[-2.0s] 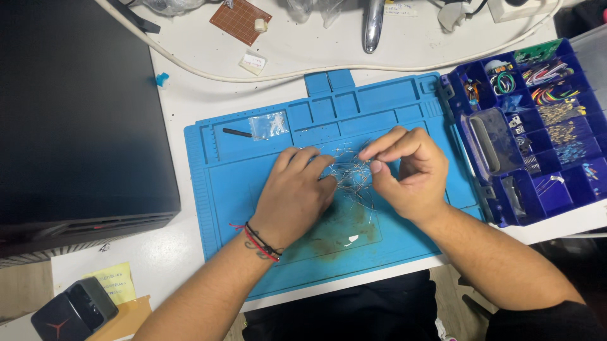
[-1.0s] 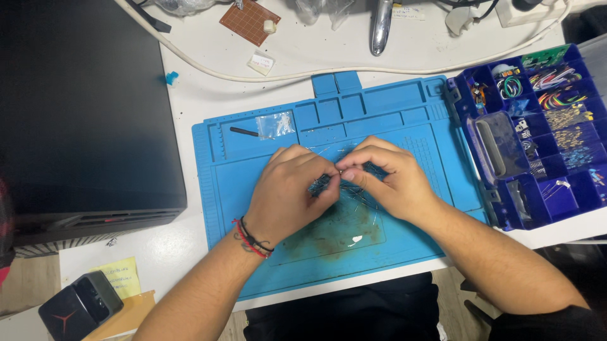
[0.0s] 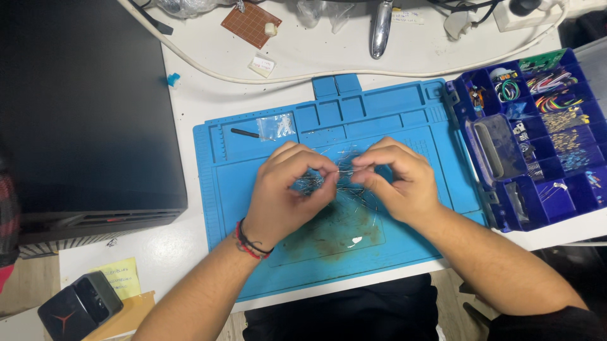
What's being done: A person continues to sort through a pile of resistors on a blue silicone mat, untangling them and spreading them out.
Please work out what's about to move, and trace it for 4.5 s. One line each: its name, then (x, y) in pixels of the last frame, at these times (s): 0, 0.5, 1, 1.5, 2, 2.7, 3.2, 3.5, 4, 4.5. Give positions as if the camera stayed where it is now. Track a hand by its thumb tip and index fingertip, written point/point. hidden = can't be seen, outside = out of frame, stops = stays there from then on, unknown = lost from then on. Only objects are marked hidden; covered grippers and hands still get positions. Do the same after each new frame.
left hand: (338, 175)/(340, 173) (345, 181)/(349, 180) (345, 183)/(346, 179) (339, 178)/(342, 176) (344, 177)/(344, 174) (344, 178)/(346, 173) (337, 175)/(342, 172) (338, 174)/(340, 167) (342, 178)/(346, 161) (344, 181)/(344, 176)
right hand: (352, 176)/(354, 166) (353, 174)/(353, 176) (354, 172)/(354, 174) (368, 163)/(368, 167) (354, 172)/(357, 169) (354, 172)/(355, 173) (354, 171)/(355, 167) (352, 170)/(356, 166) (354, 170)/(354, 172) (354, 172)/(357, 174)

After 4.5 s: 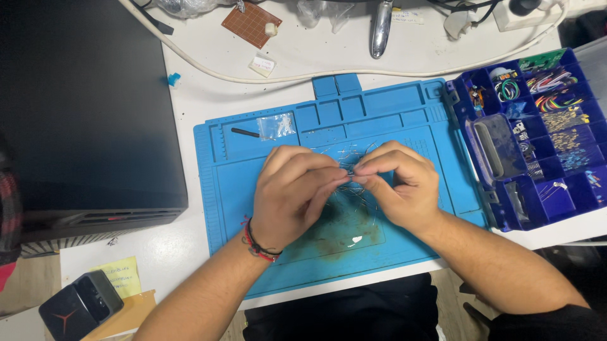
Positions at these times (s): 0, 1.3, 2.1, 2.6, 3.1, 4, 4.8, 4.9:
small resistor with thin wire leads: (351, 174) (351, 171) (350, 172) (349, 177) (357, 162) (345, 173) (537, 136) (606, 129)
right hand: (354, 171)/(358, 173) (352, 172)/(356, 163) (355, 174)/(364, 164) (354, 175)/(362, 169) (375, 157)/(385, 146) (349, 174)/(347, 166) (548, 134)/(573, 128) (606, 124)/outside

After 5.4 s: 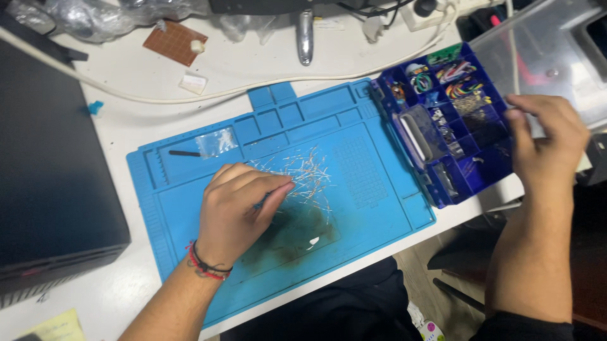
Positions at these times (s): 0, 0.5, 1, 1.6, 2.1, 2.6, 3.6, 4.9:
small resistor with thin wire leads: hidden hidden hidden (279, 170) (282, 178) (283, 178) (293, 168) (283, 167)
left hand: (290, 186)/(288, 185) (266, 177)/(246, 205) (259, 171)/(241, 202) (273, 177)/(275, 168) (275, 184)/(280, 179) (273, 183)/(276, 175) (274, 182)/(271, 166) (259, 169)/(263, 156)
right hand: (516, 106)/(507, 101) (299, 200)/(292, 174) (277, 181)/(274, 180) (285, 167)/(282, 169) (285, 176)/(284, 175) (291, 169)/(291, 171) (294, 165)/(296, 166) (289, 165)/(295, 154)

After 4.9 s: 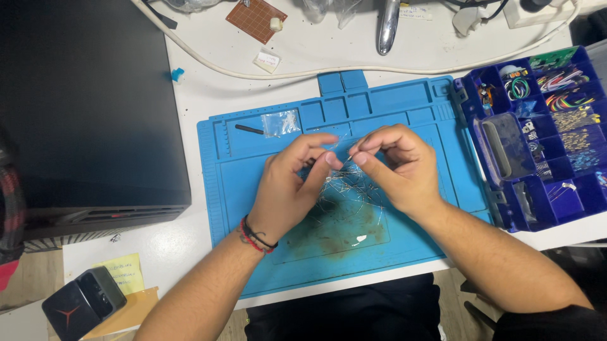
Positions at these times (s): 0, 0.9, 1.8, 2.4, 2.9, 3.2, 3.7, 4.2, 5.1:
small resistor with thin wire leads: (350, 158) (347, 168) (354, 155) (345, 156) (401, 142) hidden hidden hidden hidden
left hand: (330, 156)/(336, 144) (343, 175)/(347, 171) (338, 167)/(351, 156) (339, 167)/(341, 156) (352, 180)/(344, 162) (347, 175)/(336, 165) (323, 158)/(327, 151) (318, 159)/(316, 148) (336, 178)/(337, 154)
right hand: (356, 157)/(365, 146) (354, 166)/(362, 156) (360, 152)/(360, 150) (351, 156)/(350, 153) (421, 134)/(428, 134) outside (588, 140)/(577, 136) (470, 173)/(470, 154) (342, 167)/(338, 161)

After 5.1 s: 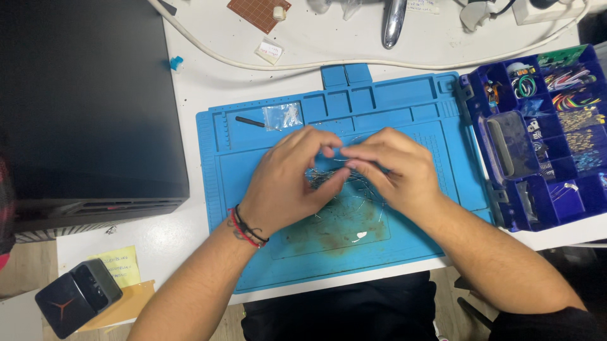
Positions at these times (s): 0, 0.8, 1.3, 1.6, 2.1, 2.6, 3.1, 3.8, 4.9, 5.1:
small resistor with thin wire leads: (341, 160) (350, 156) (353, 159) (356, 163) (358, 167) (356, 167) (357, 167) (366, 174) (395, 180) (407, 167)
left hand: (340, 172)/(341, 147) (344, 158)/(349, 156) (344, 161)/(353, 158) (349, 166)/(357, 162) (352, 171)/(356, 164) (351, 168)/(357, 164) (350, 173)/(354, 162) (352, 176)/(354, 170) (347, 166)/(356, 159) (340, 170)/(343, 165)
right hand: (346, 161)/(341, 154) (354, 158)/(354, 157) (359, 155)/(359, 155) (357, 161)/(359, 159) (358, 166)/(361, 168) (359, 167)/(361, 167) (358, 165)/(363, 165) (358, 173)/(372, 178) (385, 175)/(395, 178) (398, 160)/(414, 166)

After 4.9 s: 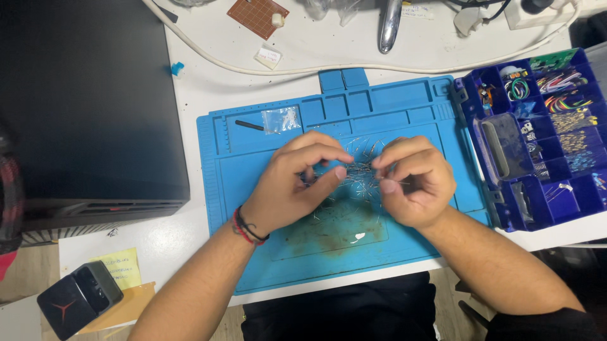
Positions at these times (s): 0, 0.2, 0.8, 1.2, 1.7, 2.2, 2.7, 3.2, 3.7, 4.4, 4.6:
small resistor with thin wire leads: (391, 182) (402, 169) hidden hidden hidden hidden hidden hidden hidden hidden hidden
small resistor with thin wire leads: hidden hidden hidden hidden (342, 161) (350, 161) (354, 165) (362, 164) (463, 154) hidden hidden
left hand: (344, 169)/(353, 161) (338, 173)/(341, 168) (325, 174)/(321, 181) (339, 162)/(337, 163) (336, 160)/(336, 164) (334, 156)/(338, 154) (344, 165)/(353, 163) (339, 162)/(342, 154) (337, 162)/(326, 159) (332, 155)/(321, 150) (330, 153)/(328, 128)
right hand: (382, 177)/(391, 180) (393, 162)/(409, 168) (600, 139)/outside (579, 144)/(588, 117) (349, 161)/(346, 159) (358, 161)/(363, 157) (354, 165)/(358, 162) (360, 164)/(365, 161) (464, 146)/(479, 162) (600, 139)/(588, 131) (538, 145)/(541, 130)

